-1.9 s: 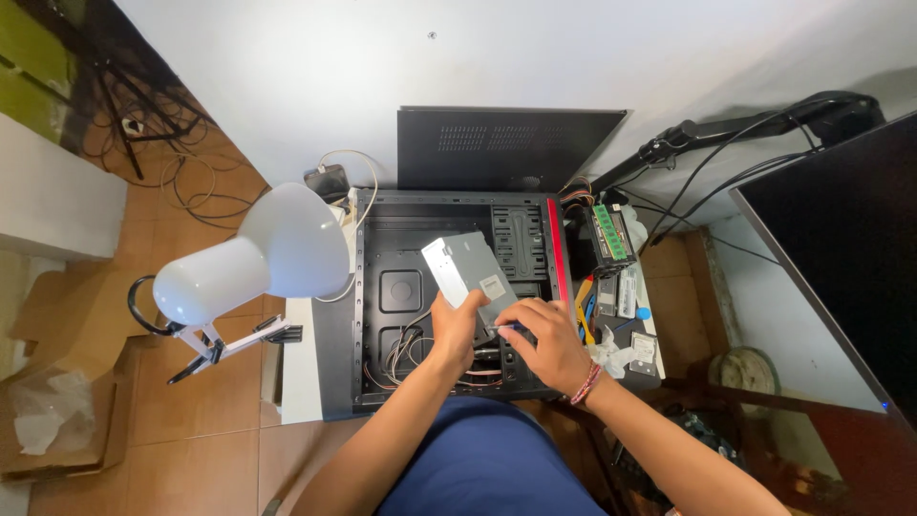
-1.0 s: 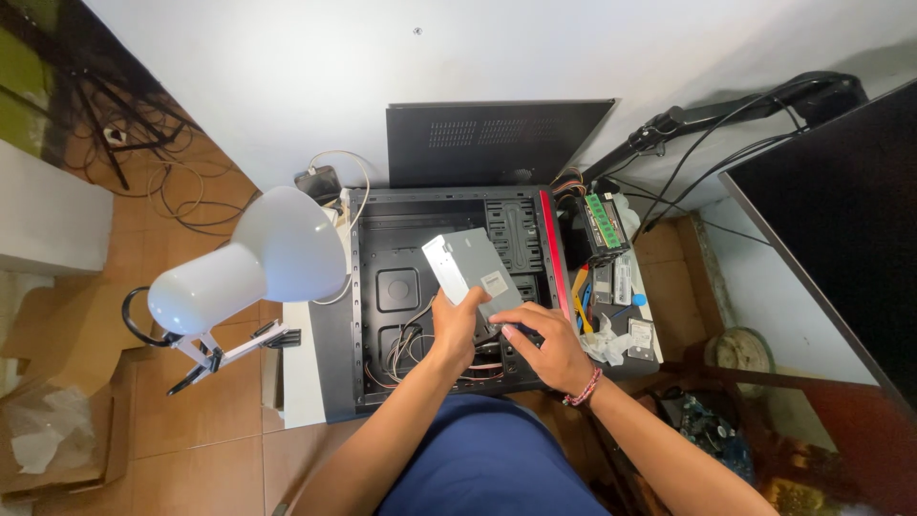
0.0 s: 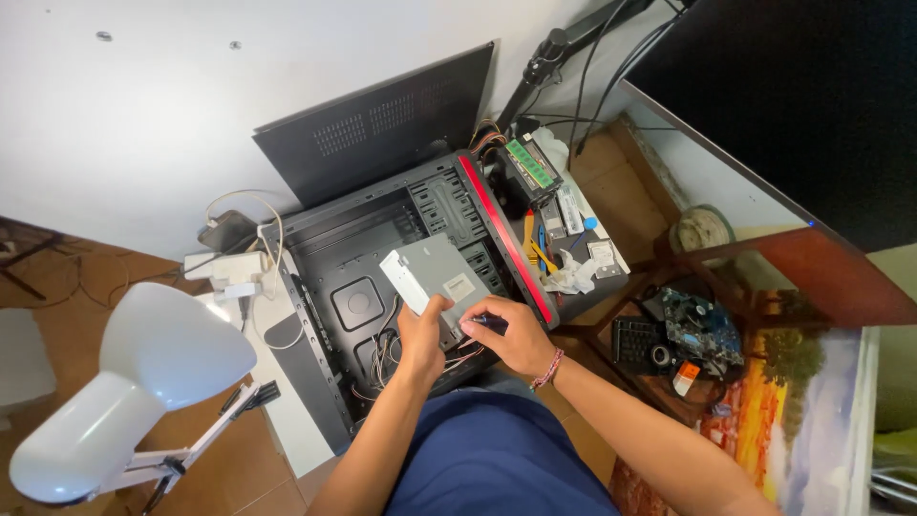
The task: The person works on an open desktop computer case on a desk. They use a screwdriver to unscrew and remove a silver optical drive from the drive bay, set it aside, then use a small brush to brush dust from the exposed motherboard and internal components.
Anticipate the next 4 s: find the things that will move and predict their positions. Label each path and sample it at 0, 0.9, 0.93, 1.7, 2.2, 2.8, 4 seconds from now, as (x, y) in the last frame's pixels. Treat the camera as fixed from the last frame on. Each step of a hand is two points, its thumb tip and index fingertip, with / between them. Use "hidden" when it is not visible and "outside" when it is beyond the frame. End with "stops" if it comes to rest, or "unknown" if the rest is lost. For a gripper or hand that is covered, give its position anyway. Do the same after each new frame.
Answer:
silver optical drive: (434, 284) (463, 281) (465, 280) (473, 280) (491, 259) (506, 279) (457, 303)
silver drive cover plate with label: (434, 284) (463, 281) (465, 280) (473, 280) (491, 259) (506, 279) (457, 303)
small blue-handled screwdriver: (486, 321) (598, 216) (596, 214) (578, 187) (585, 204) hidden hidden
left hand: (444, 301)/(438, 290) (464, 303)/(455, 287) (467, 303)/(457, 288) (484, 302)/(470, 292) (497, 283)/(482, 267) (457, 292)/(486, 269) (423, 336)/(434, 299)
right hand: (465, 328)/(465, 324) (582, 216)/(583, 212) (582, 214)/(583, 210) (572, 191)/(569, 185) (572, 205)/(581, 203) (536, 237)/(516, 245) (502, 289)/(484, 280)

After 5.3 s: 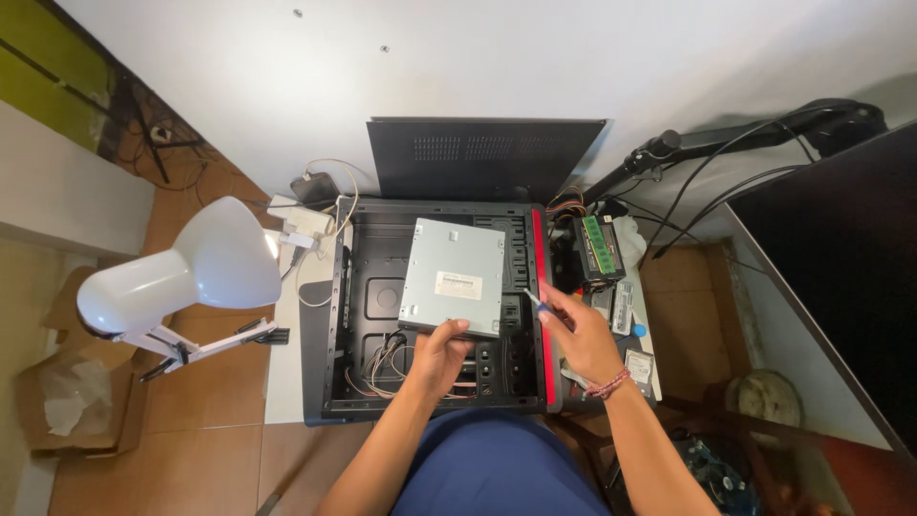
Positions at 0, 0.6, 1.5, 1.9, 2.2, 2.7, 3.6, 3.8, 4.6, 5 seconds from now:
silver optical drive: (453, 278) (418, 283) (399, 280) (413, 282) (425, 274) (417, 268) (413, 267) (415, 269) (421, 281) (429, 280)
silver drive cover plate with label: (453, 275) (418, 280) (399, 277) (413, 279) (425, 272) (417, 265) (412, 265) (415, 266) (421, 278) (428, 278)
small blue-handled screwdriver: (542, 305) (492, 333) (454, 339) (472, 328) (482, 316) (470, 304) (463, 302) (468, 305) (472, 309) (487, 312)
left hand: (462, 323)/(465, 301) (424, 330)/(428, 307) (405, 328)/(407, 301) (425, 328)/(423, 304) (439, 316)/(433, 299) (433, 301)/(425, 288) (425, 302)/(419, 284) (429, 304)/(422, 285) (436, 314)/(433, 300) (444, 315)/(442, 302)
right hand: (543, 317)/(542, 285) (474, 332)/(471, 324) (440, 340)/(442, 334) (460, 332)/(477, 332) (485, 311)/(502, 328) (467, 309)/(484, 305) (460, 290)/(492, 303) (467, 302)/(492, 307) (467, 309)/(494, 301) (486, 322)/(493, 302)

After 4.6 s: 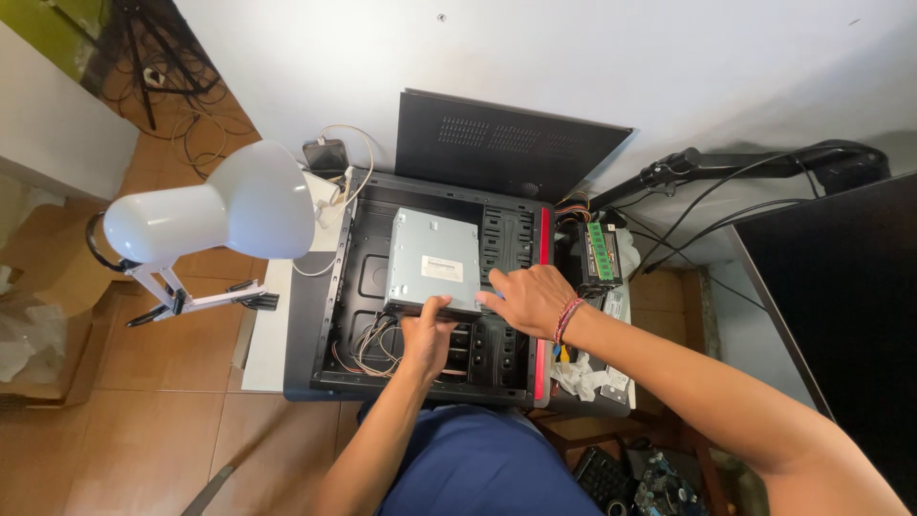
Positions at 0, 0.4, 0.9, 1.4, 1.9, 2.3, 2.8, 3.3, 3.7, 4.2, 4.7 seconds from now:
silver optical drive: (434, 264) (442, 264) (437, 266) (436, 261) (443, 258) (444, 257) (438, 254) (439, 265) (460, 265) (493, 270) (510, 286)
silver drive cover plate with label: (434, 261) (442, 262) (437, 263) (436, 258) (443, 255) (445, 254) (438, 252) (440, 262) (462, 263) (494, 267) (511, 283)
small blue-handled screwdriver: (486, 298) (500, 302) (490, 304) (485, 305) (495, 305) (501, 301) (518, 291) (495, 308) (502, 317) (526, 334) (533, 349)
left hand: (445, 299)/(442, 285) (453, 301)/(451, 289) (447, 302)/(443, 285) (441, 297)/(437, 279) (445, 293)/(443, 275) (446, 292)/(445, 274) (446, 293)/(443, 278) (447, 301)/(441, 289) (461, 300)/(455, 284) (481, 297)/(487, 281) (484, 294)/(498, 296)
right hand: (482, 297)/(508, 293) (499, 313)/(508, 294) (490, 298)/(512, 303) (475, 317)/(492, 298) (489, 316)/(496, 302) (497, 308)/(501, 298) (493, 298)/(503, 299) (479, 301)/(492, 311) (500, 314)/(505, 312) (528, 328)/(528, 318) (540, 340)/(528, 323)

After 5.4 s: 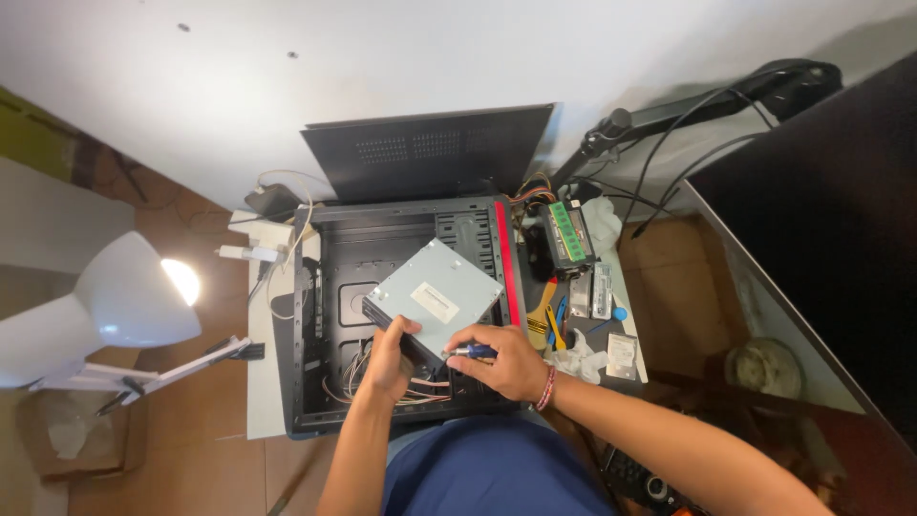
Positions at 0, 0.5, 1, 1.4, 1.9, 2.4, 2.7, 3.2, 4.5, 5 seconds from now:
silver optical drive: (434, 301) (417, 309) (412, 317) (403, 295) (439, 291) (436, 299) (437, 301) (450, 300) (430, 311) (447, 336)
silver drive cover plate with label: (434, 298) (417, 306) (412, 315) (403, 295) (439, 291) (436, 299) (437, 301) (450, 300) (430, 311) (447, 336)
small blue-handled screwdriver: (474, 351) (438, 353) (467, 306) (588, 321) (611, 290) (597, 279) hidden hidden hidden hidden
left hand: (412, 325)/(422, 305) (391, 328)/(409, 316) (380, 336)/(401, 327) (375, 327)/(387, 305) (422, 329)/(429, 304) (429, 336)/(431, 314) (434, 337)/(434, 316) (444, 338)/(446, 316) (419, 354)/(427, 333) (405, 343)/(410, 309)
right hand: (452, 362)/(451, 349) (423, 365)/(413, 358) (440, 309)/(447, 304) (574, 309)/(572, 315) (597, 283)/(599, 293) (583, 273)/(587, 283) (583, 287)/(586, 290) (594, 278)/(590, 282) (459, 312)/(456, 301) (468, 333)/(474, 324)

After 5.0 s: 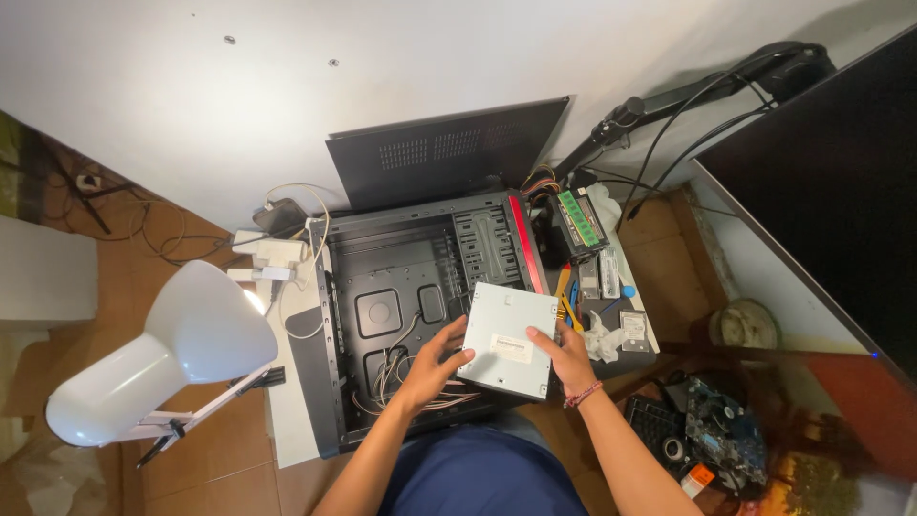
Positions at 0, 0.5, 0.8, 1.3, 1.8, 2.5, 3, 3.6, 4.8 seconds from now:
silver optical drive: (509, 340) (507, 338) (522, 301) (504, 275) (484, 275) (477, 251) (475, 251) (478, 251) (479, 243)
silver drive cover plate with label: (509, 340) (508, 339) (525, 304) (508, 279) (490, 274) (480, 245) (477, 244) (481, 244) (498, 231)
small blue-handled screwdriver: hidden hidden hidden hidden hidden (521, 246) (519, 243) (524, 242) (543, 251)
left hand: (472, 353)/(464, 317) (481, 364)/(462, 324) (473, 314)/(480, 296) (476, 295)/(467, 279) (468, 303)/(449, 275) (459, 274)/(438, 244) (467, 273)/(437, 247) (461, 266)/(439, 244) (438, 279)/(433, 265)
right hand: (532, 333)/(529, 322) (525, 329)/(537, 308) (544, 287)/(538, 277) (525, 262)/(531, 247) (504, 260)/(515, 244) (497, 243)/(513, 212) (497, 248)/(511, 217) (504, 245)/(515, 218) (540, 217)/(536, 216)

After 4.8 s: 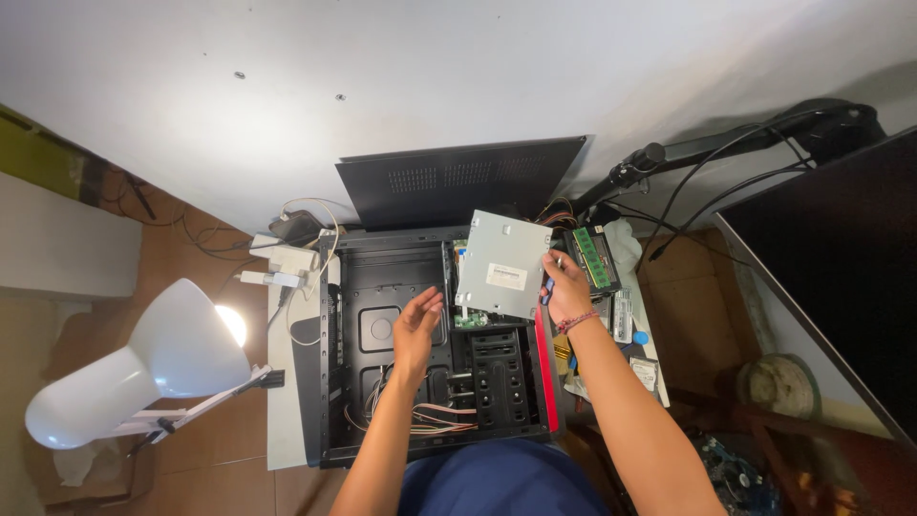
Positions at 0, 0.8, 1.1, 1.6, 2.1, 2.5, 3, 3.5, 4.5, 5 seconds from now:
silver drive cover plate with label: (503, 265) (487, 354) (456, 356) (441, 358) (478, 355) (502, 355) (512, 357) (489, 369) (400, 395) (400, 375)
small blue-handled screwdriver: (546, 291) (540, 362) (546, 375) hidden hidden hidden hidden hidden hidden hidden
small yellow brush: (577, 348) (577, 348) (577, 348) (577, 348) (577, 348) (570, 347) (579, 345) (611, 338) (480, 314) (515, 346)
left hand: (435, 306)/(433, 290) (454, 358)/(456, 338) (422, 366)/(426, 349) (408, 370)/(409, 352) (449, 371)/(445, 353) (473, 374)/(467, 355) (483, 375)/(479, 358) (472, 395)/(454, 350) (385, 419)/(386, 364) (382, 404)/(386, 352)
right hand: (546, 256)/(543, 254) (538, 341)/(531, 334) (543, 378)/(536, 347) (574, 387)/(584, 386) (595, 372)/(601, 367) (596, 365)/(603, 356) (600, 363)/(607, 355) (614, 348)/(621, 341) (412, 354)/(408, 337) (448, 380)/(443, 362)

